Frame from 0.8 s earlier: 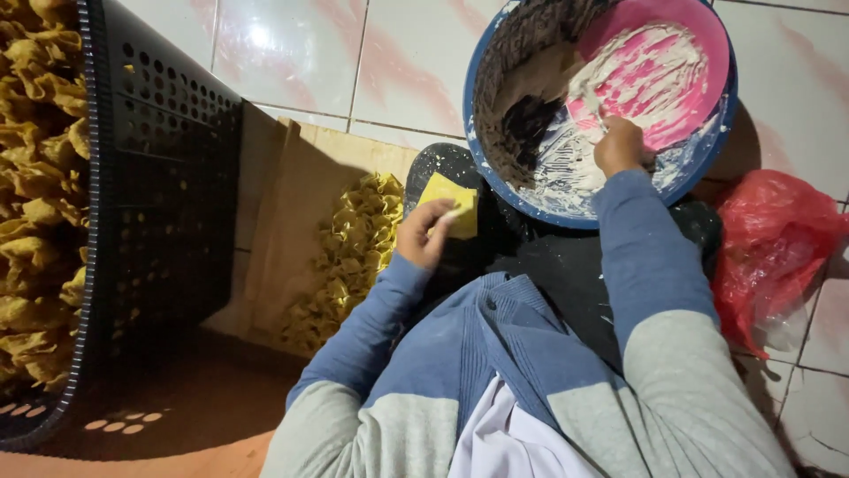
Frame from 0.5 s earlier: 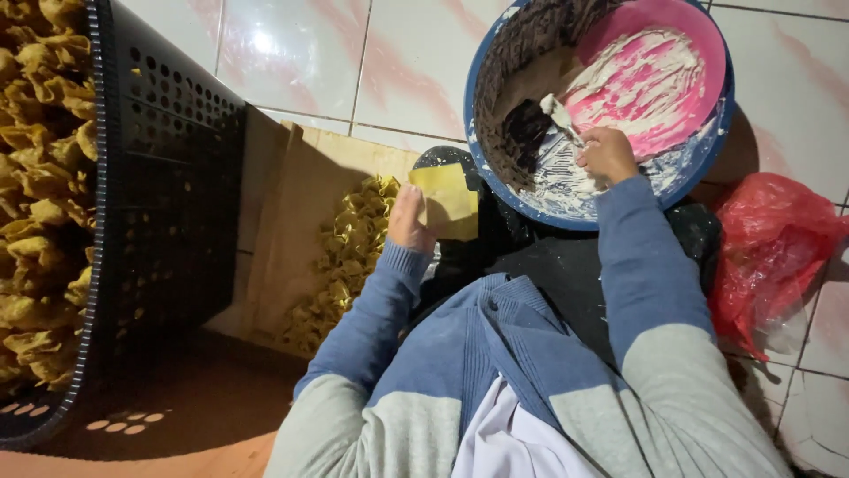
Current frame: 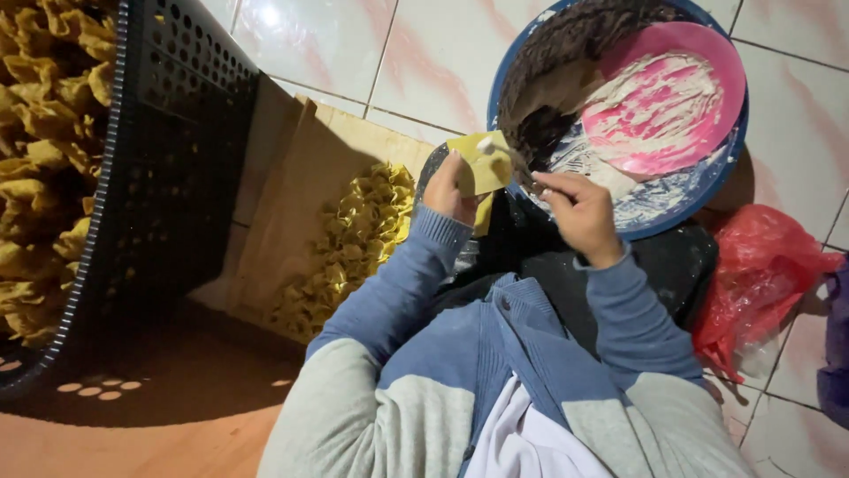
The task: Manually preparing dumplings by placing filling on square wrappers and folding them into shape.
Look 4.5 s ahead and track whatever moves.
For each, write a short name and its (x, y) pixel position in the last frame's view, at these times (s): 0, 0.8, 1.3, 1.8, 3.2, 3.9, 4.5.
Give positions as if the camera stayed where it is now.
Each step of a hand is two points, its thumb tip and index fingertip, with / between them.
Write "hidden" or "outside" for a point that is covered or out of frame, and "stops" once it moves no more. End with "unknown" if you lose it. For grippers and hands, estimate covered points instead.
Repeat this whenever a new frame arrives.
metal fork: (533, 185) (536, 168) (554, 148) (545, 145) (509, 188) (579, 193) (536, 223)
yellow square dumpling wrapper: (482, 161) (446, 146) (452, 168) (453, 174) (496, 185) (512, 193) (506, 213)
left hand: (460, 148)/(464, 148) (413, 142)/(419, 140) (422, 166)/(426, 166) (422, 174)/(426, 173) (507, 195)/(498, 176) (484, 186)/(503, 171) (507, 210)/(505, 197)
right hand: (544, 194)/(535, 172) (558, 188)/(547, 176) (570, 168)/(560, 161) (556, 156)/(545, 150) (514, 183)/(515, 185) (523, 189)/(530, 185) (507, 208)/(512, 204)

